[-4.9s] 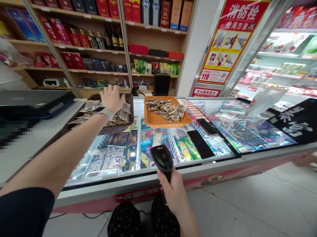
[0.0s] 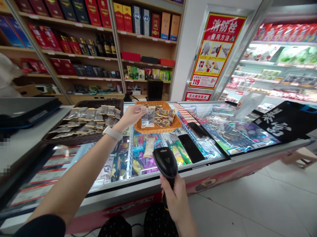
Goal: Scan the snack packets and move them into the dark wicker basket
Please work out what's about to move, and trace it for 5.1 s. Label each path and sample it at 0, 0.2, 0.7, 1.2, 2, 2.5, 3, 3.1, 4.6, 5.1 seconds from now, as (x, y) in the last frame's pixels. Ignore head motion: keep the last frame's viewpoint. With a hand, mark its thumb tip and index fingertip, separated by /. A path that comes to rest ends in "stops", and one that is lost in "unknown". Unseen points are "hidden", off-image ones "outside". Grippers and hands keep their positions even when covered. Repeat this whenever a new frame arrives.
black handheld barcode scanner: (165, 163) (151, 165) (138, 167) (147, 165) (152, 165) (147, 166) (144, 168) (144, 168) (112, 164) (154, 155)
clear snack packet: (148, 117) (131, 133) (130, 143) (131, 146) (138, 137) (135, 138) (136, 142) (136, 141) hidden hidden
left hand: (149, 112)/(147, 113) (133, 126)/(132, 127) (129, 137)/(131, 136) (134, 145)/(135, 138) (132, 143)/(132, 138) (134, 144)/(133, 138) (135, 139)/(129, 143) (135, 140)/(129, 143) unknown
right hand: (161, 174)/(158, 174) (145, 177)/(143, 176) (132, 180)/(132, 177) (141, 176)/(141, 172) (145, 176)/(145, 173) (141, 178)/(141, 174) (139, 179)/(140, 175) (138, 179)/(140, 174) (105, 180)/(104, 173) (151, 165)/(148, 164)

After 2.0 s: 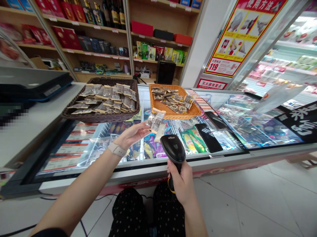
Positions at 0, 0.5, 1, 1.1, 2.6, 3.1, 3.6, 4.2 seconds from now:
black handheld barcode scanner: (173, 149) (168, 150) (165, 152) (165, 152) (138, 145) (179, 140) (202, 146) (193, 145)
clear snack packet: hidden hidden hidden hidden hidden hidden (184, 102) (168, 95)
right hand: (168, 160)/(165, 156) (164, 160)/(161, 157) (161, 162)/(159, 157) (161, 161)/(159, 157) (134, 160)/(130, 153) (177, 150)/(170, 149) (202, 153)/(194, 154) (192, 154)/(184, 152)

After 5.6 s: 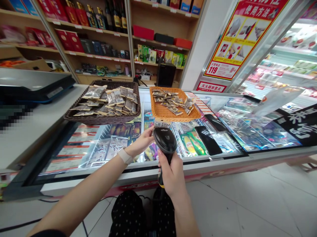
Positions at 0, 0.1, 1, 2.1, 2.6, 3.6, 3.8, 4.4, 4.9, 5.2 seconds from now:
black handheld barcode scanner: (165, 141) (164, 141) (169, 146) (164, 153) (163, 146) (191, 144) (202, 146) (199, 146) (180, 149) (172, 153)
clear snack packet: (160, 126) (160, 125) (155, 126) (151, 128) (109, 82) hidden hidden hidden hidden hidden
clear snack packet: hidden hidden hidden hidden hidden hidden (189, 102) (179, 96) (153, 123) (150, 126)
left hand: (163, 137)/(163, 132) (163, 135)/(163, 133) (158, 133)/(152, 125) (153, 123)/(153, 124) (107, 73)/(101, 71) (159, 85)/(156, 77) (191, 105)/(187, 97) (180, 102)/(176, 93) (153, 122)/(152, 122) (144, 125)/(148, 125)
right hand: (160, 150)/(157, 149) (159, 151)/(156, 150) (164, 155)/(160, 157) (160, 163)/(158, 162) (159, 156)/(155, 156) (190, 153)/(183, 153) (201, 154)/(193, 154) (198, 154)/(190, 152) (178, 159)/(172, 158) (168, 163)/(164, 158)

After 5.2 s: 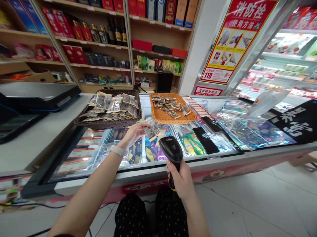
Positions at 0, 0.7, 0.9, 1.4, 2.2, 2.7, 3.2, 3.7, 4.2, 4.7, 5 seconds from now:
black handheld barcode scanner: (171, 151) (161, 167) (159, 167) (164, 151) (157, 148) (158, 147) (158, 150) (166, 150) (189, 147) (191, 147) (187, 147)
clear snack packet: (151, 128) (148, 137) (148, 138) (144, 133) (146, 127) (147, 126) (125, 113) (101, 99) hidden hidden hidden
left hand: (146, 127)/(149, 128) (149, 135)/(147, 131) (150, 136)/(147, 131) (146, 130)/(143, 126) (148, 125)/(146, 121) (149, 124)/(146, 121) unknown
right hand: (168, 159)/(164, 156) (158, 179)/(156, 173) (155, 178)/(154, 172) (160, 157)/(161, 161) (152, 156)/(153, 156) (153, 154)/(155, 156) (154, 160)/(153, 164) (164, 161)/(160, 161) (188, 155)/(181, 153) (190, 156)/(183, 155) (187, 155)/(179, 154)

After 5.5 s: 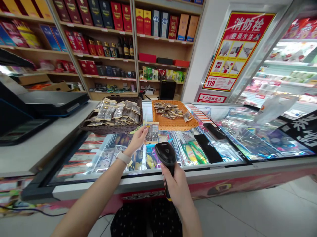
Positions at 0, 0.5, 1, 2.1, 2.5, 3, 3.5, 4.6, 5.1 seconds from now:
black handheld barcode scanner: (165, 155) (161, 157) (161, 156) (169, 158) (175, 155) (189, 154) (191, 154) (173, 159) (166, 162)
clear snack packet: (152, 132) (150, 131) (151, 132) (112, 104) hidden hidden hidden hidden hidden
clear snack packet: hidden hidden hidden hidden hidden hidden (171, 112) (152, 141) (146, 143)
left hand: (150, 129)/(146, 135) (148, 129)/(147, 133) (149, 129)/(149, 133) (116, 106)/(108, 103) (129, 103)/(123, 99) (169, 119)/(169, 119) (170, 115)/(170, 117) (153, 135)/(151, 130) (150, 132)/(149, 135)
right hand: (162, 163)/(160, 162) (157, 164)/(156, 162) (157, 164)/(155, 161) (167, 167)/(164, 167) (173, 164)/(168, 162) (188, 161)/(182, 160) (190, 161)/(184, 160) (169, 167)/(168, 172) (162, 171)/(161, 171)

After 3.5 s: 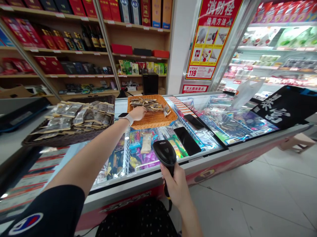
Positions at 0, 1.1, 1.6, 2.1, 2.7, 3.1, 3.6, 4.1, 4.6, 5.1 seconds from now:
black handheld barcode scanner: (165, 154) (145, 163) (137, 168) (127, 175) (130, 174) (123, 168) (136, 164) (163, 159) (164, 158) (154, 162)
clear snack packet: (148, 109) (122, 146) (117, 150) (117, 150) (118, 149) (87, 113) hidden hidden hidden hidden
left hand: (146, 112)/(148, 114) (121, 140)/(121, 133) (120, 136)/(121, 139) (121, 137)/(121, 141) (118, 135)/(120, 138) (94, 101)/(87, 104) (98, 101)/(96, 102) (148, 118)/(150, 118) unknown
right hand: (161, 163)/(159, 161) (138, 175)/(141, 178) (130, 181)/(133, 179) (121, 188)/(124, 190) (124, 187)/(127, 187) (116, 182)/(120, 182) (131, 176)/(132, 177) (159, 167)/(157, 171) (161, 166)/(159, 170) (149, 176)/(147, 175)

